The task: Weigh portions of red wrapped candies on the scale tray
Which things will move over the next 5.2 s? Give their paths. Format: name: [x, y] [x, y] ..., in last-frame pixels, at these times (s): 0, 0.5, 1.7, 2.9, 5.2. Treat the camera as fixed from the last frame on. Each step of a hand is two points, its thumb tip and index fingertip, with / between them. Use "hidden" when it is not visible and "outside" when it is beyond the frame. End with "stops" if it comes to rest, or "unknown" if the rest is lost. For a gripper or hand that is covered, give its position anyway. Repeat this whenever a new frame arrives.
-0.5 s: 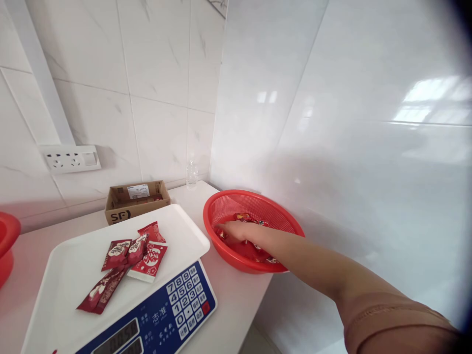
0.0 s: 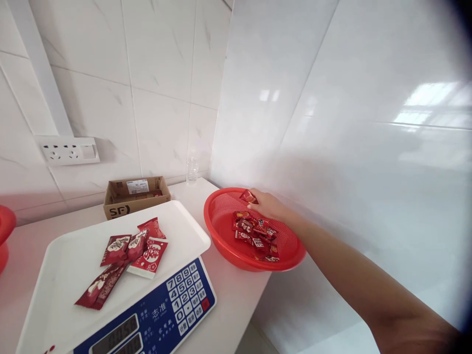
shiny red wrapped candy: [249, 197] [268, 200] [227, 273] [257, 242] hidden
right hand: [249, 205]/[245, 199] [267, 208]/[266, 209] [220, 278]/[222, 268] [264, 240]/[252, 257] [210, 275]/[203, 268]

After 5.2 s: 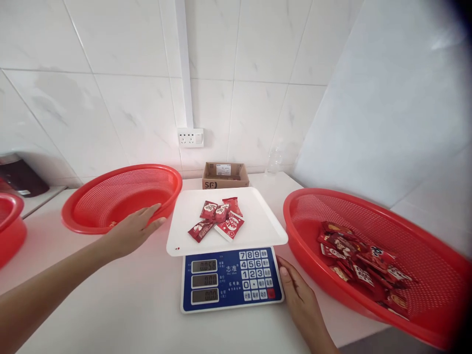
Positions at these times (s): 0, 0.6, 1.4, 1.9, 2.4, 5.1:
left hand: [161, 218]/[159, 205] [223, 237]/[222, 204] [171, 189]/[167, 181] [167, 201]/[165, 192] [250, 228]/[244, 204] unknown
right hand: [281, 267]/[272, 257] [282, 268]/[272, 258] [283, 267]/[272, 257] [282, 268]/[272, 259] [283, 267]/[271, 258] [324, 241]/[328, 218]

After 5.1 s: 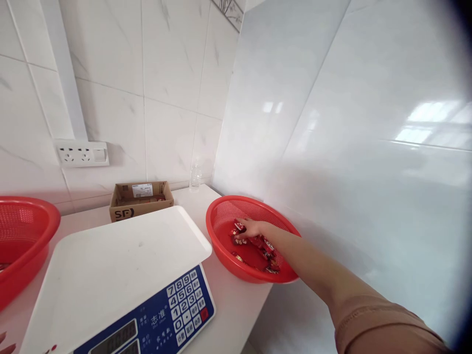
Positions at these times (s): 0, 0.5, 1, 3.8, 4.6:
red candy packet with yellow print: hidden [247, 217] [186, 220] [138, 247] [138, 247]
red candy with round white logo: hidden hidden [198, 208] [159, 267] [159, 267]
red candy with square white label: hidden [254, 255] [254, 255] [220, 205] [139, 275]
right hand: [237, 240]/[237, 220] [242, 221]/[240, 214] [183, 218]/[184, 218] [225, 208]/[224, 205] [147, 248]/[136, 243]

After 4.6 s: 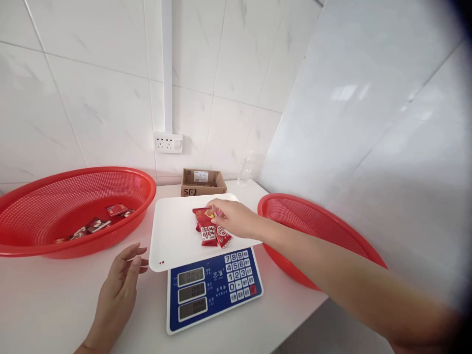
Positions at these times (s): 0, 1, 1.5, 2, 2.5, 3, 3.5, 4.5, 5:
red candy with dark label: hidden hidden hidden hidden [264, 210] [235, 227] stops
right hand: [216, 218]/[207, 212] [324, 267]/[325, 256] [327, 267]/[323, 265] unknown

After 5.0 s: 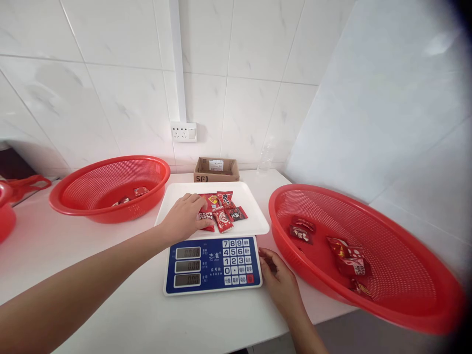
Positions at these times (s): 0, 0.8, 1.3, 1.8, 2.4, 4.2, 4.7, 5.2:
red candy with square white label: [206, 219] [201, 210] [115, 232] [113, 270] [132, 263] [209, 336] [208, 339] [202, 342]
left hand: [213, 218]/[205, 213] [204, 213]/[205, 193] [124, 228]/[117, 211] [125, 243]/[126, 231] [148, 246]/[150, 236] unknown
right hand: [261, 259]/[258, 251] [260, 259]/[258, 251] [262, 258]/[260, 251] [267, 261]/[265, 255] [272, 263]/[270, 258] [222, 334]/outside unknown

